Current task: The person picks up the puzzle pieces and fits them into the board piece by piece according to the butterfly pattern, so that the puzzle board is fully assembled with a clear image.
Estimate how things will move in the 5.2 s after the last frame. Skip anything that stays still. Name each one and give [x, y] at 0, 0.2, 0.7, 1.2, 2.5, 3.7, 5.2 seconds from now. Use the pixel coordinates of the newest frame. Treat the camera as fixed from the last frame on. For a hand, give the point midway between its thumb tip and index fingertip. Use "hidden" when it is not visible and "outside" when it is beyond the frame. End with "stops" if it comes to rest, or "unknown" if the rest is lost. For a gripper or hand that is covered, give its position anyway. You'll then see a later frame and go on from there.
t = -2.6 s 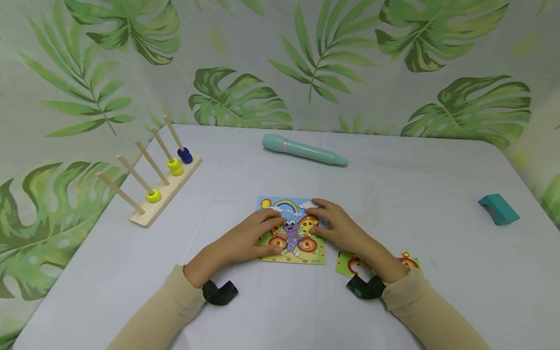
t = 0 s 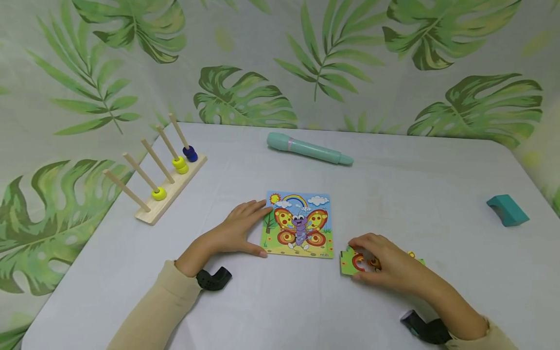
green puzzle piece with red wing edge: [352, 262] [342, 256] [289, 233] [278, 236] stops
puzzle piece with purple butterfly body: [377, 264] [377, 264] [377, 264] [377, 264] [377, 264] [377, 264] [317, 237]
right hand: [352, 259] [342, 254] [292, 230] [282, 234] [282, 234] [377, 254] [313, 238]

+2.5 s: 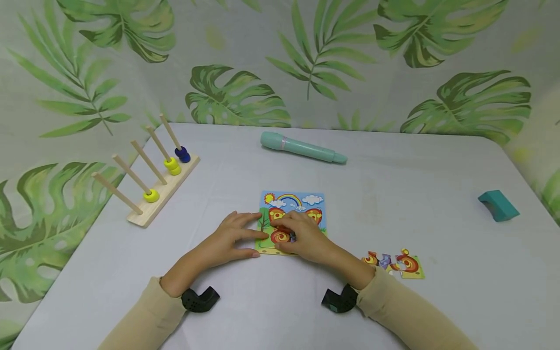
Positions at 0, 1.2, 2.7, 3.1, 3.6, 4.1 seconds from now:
puzzle piece with purple butterfly body: [381, 262] [381, 262] [310, 237] [295, 239] stops
right hand: [277, 234] [371, 252] [307, 238] [290, 238] [286, 240] [291, 238]

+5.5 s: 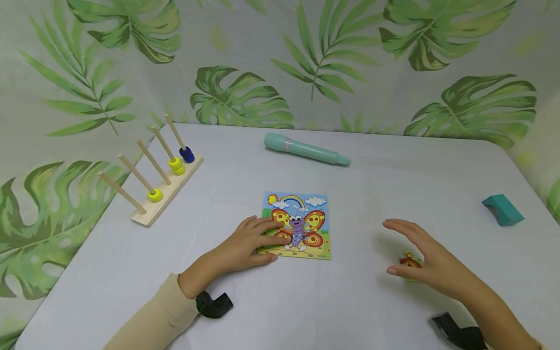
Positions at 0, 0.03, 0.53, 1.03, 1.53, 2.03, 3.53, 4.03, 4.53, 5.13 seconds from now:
puzzle piece with red and yellow wing: [411, 264] [411, 264] [413, 268] [411, 268] [404, 264] [341, 244] [318, 239] [317, 240] [331, 245] [331, 245]
right hand: [385, 244] [389, 246] [408, 262] [408, 266] [401, 262] [341, 244] [313, 238] [316, 234] [320, 232] unknown

